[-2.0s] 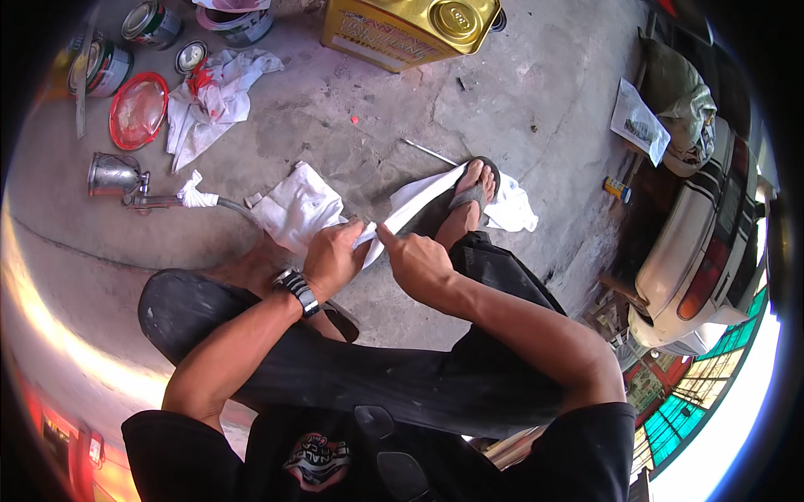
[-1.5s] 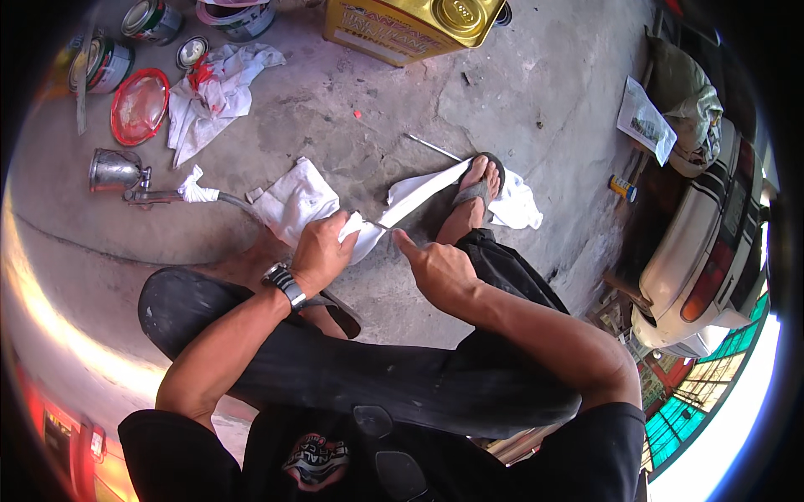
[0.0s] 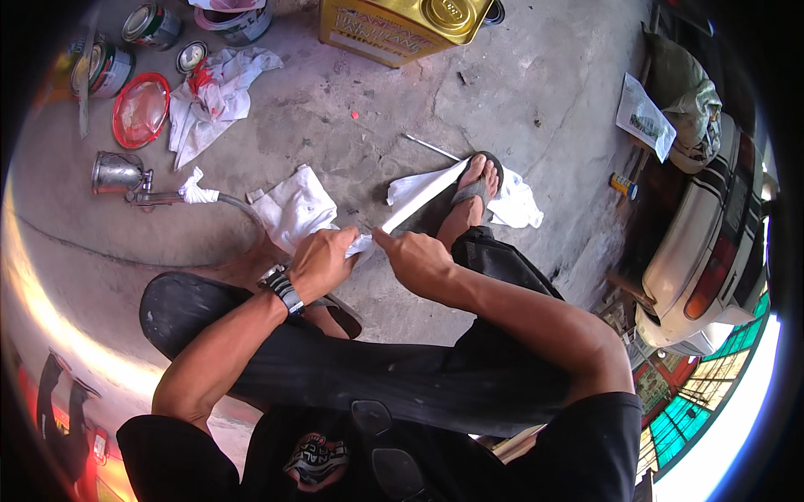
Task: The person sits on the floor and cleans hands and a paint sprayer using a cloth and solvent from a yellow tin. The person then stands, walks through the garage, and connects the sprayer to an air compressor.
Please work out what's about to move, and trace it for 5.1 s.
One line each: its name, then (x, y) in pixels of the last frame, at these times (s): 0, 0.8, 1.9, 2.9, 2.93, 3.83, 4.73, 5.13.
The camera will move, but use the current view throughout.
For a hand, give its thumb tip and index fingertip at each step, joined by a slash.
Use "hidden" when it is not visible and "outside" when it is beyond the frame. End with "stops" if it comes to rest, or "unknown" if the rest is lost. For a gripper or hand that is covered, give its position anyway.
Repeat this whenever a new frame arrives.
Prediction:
white wiping rag with red stains: (301, 211) (297, 210) (353, 160) (312, 138) (317, 141) (300, 154) (255, 103) (190, 99)
large white cloth: (455, 187) (450, 185) (473, 200) (497, 181) (518, 188) hidden hidden hidden
yellow utility knife: (371, 231) (379, 232) (569, 157) (566, 195) (584, 202) hidden (501, 226) (439, 296)
left hand: (357, 250)/(347, 245) (338, 237)/(327, 231) (361, 139)/(348, 138) (316, 127)/(306, 128) (320, 131)/(308, 129) (295, 156)/(274, 151) (238, 88)/(213, 82) (192, 93)/(175, 95)
right hand: (399, 254)/(382, 228) (416, 264)/(395, 229) (573, 178)/(566, 201) (552, 189)/(546, 189) (573, 193)/(565, 192) unknown

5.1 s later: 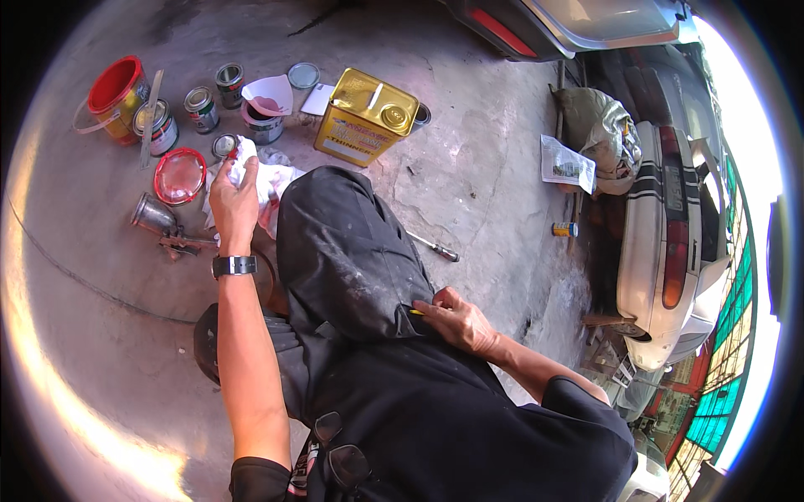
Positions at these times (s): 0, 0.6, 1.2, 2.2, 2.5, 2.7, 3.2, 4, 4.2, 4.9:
white wiping rag with red stains: (245, 163) (252, 162) (247, 165) (249, 166) (249, 166) (247, 165) (252, 166) (330, 141) (345, 125) (371, 201)
yellow utility knife: (418, 311) (416, 313) (413, 315) (407, 319) (406, 320) (405, 321) hidden hidden hidden hidden
left hand: (254, 156)/(230, 161) (261, 158)/(239, 161) (257, 161)/(238, 163) (262, 162)/(236, 164) (260, 163)/(237, 165) (260, 163)/(238, 166) (263, 167)/(250, 168) (306, 145)/(295, 134) (313, 155)/(299, 141) (376, 212)/(378, 209)
right hand: (430, 323)/(423, 304) (404, 320)/(411, 318) (413, 326)/(418, 314) (399, 316)/(412, 317) (401, 325)/(414, 319) (412, 331)/(416, 320) (407, 302)/(423, 297) (366, 118)/(358, 114) (385, 105)/(388, 94) (419, 226)/(418, 185)

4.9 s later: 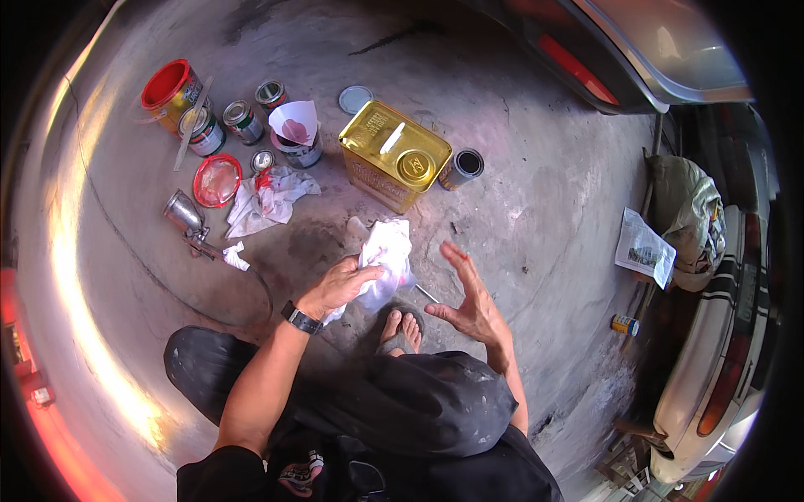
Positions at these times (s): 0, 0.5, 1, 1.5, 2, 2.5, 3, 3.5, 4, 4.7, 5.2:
white wiping rag with red stains: (383, 257) (409, 278) (414, 279) (419, 259) (432, 262) (476, 238) (511, 250) (517, 265) (521, 269) (511, 272) (507, 254)
yellow solvent tin: (393, 156) (393, 156) (406, 161) (428, 174) (419, 181) (421, 213) (481, 228) (498, 249) (500, 251) (497, 248) (476, 227)
left hand: (383, 272)/(391, 267) (356, 194)/(372, 116) (390, 178)/(431, 116) (462, 178)/(431, 108) (418, 172)/(463, 178) (383, 211)/(444, 181) (452, 239)/(500, 202) (478, 258)/(517, 226) (480, 260)/(518, 227) (472, 256)/(516, 224) (439, 232)/(497, 196)
right hand: (425, 302)/(436, 254) (433, 264)/(425, 255) (433, 268)/(428, 262) (454, 253)/(438, 244) (466, 258)/(444, 244) (506, 243)/(488, 222) (533, 258)/(519, 235) (539, 272)/(528, 252) (542, 276)/(530, 256) (526, 276)/(515, 259) (530, 258)/(513, 240)

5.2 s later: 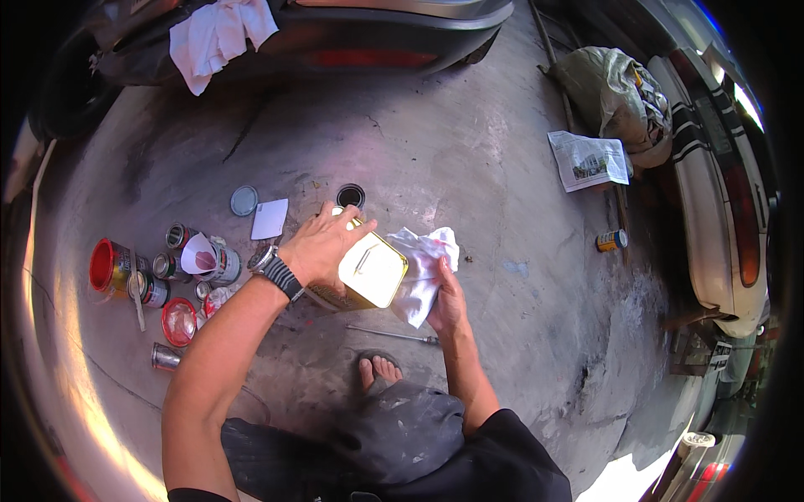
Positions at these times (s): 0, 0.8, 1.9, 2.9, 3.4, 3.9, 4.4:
white wiping rag with red stains: (422, 266) (265, 197) (144, 357) (167, 318) (154, 357) (147, 350) (152, 361)
yellow solvent tin: (364, 267) (298, 287) stops
left hand: (339, 289)/(372, 226) (212, 281)/(227, 225) (134, 366)/(144, 342) (120, 372)/(160, 324) (109, 388)/(145, 338) (116, 379)/(155, 335) (159, 357)/(155, 339)
right hand: (443, 258)/(423, 248) (278, 152)/(260, 152) (154, 387)/(146, 362) (165, 345)/(163, 328) (163, 388)/(151, 366) (158, 352)/(149, 339) (152, 357)/(147, 340)

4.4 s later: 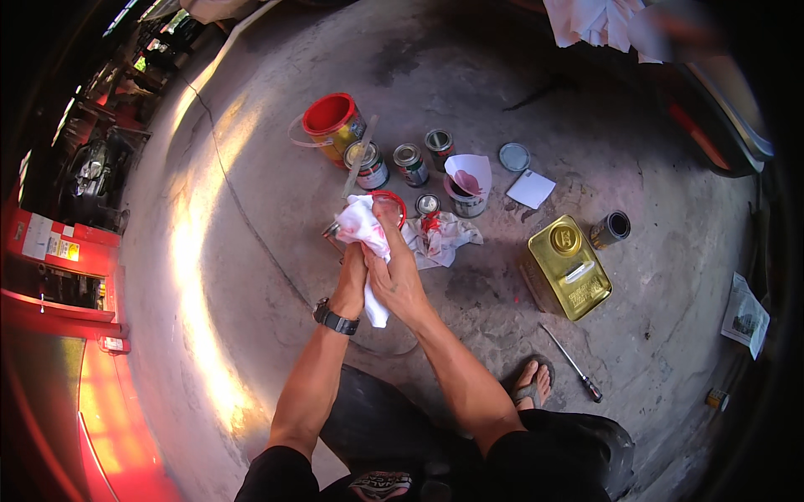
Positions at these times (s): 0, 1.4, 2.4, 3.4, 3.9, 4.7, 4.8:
white wiping rag with red stains: (362, 232) (406, 201) (364, 238) (372, 233) (400, 232) (389, 222) (391, 218)
left hand: (373, 234)/(372, 214) (415, 291)/(413, 232) (292, 220)/(364, 207) (300, 221)/(374, 200) (290, 227)/(374, 195) (327, 263)/(330, 190) (335, 261)/(329, 192)
right hand: (379, 230)/(378, 211) (405, 200)/(401, 210) (377, 271)/(374, 242) (377, 254)/(370, 227) (386, 234)/(378, 229) (370, 234)/(370, 229) (376, 228)/(373, 232)

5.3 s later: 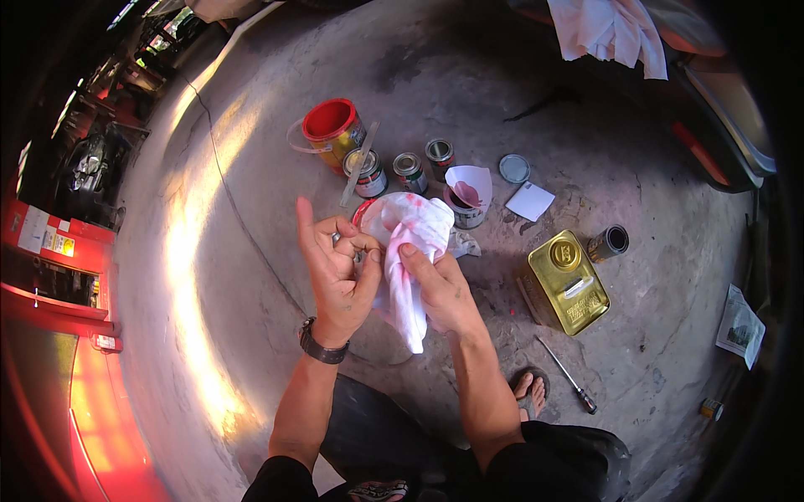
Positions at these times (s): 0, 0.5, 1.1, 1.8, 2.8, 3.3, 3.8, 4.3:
white wiping rag with red stains: (408, 245) (398, 252) (406, 236) (426, 227) (405, 250) (413, 214) (360, 231) (393, 252)
left hand: (371, 254)/(303, 200) (360, 255)/(303, 198) (348, 248)/(335, 207) (254, 246)/(328, 192) (272, 311)/(317, 206) (266, 267)/(365, 212) (296, 247)/(369, 218) (285, 324)/(321, 249)
right hand: (405, 243)/(388, 239) (399, 238)/(384, 236) (404, 237)/(393, 233) (462, 211)/(431, 206) (424, 213)/(405, 224) (411, 194)/(397, 209) (374, 245)/(375, 233) (401, 245)/(385, 238)

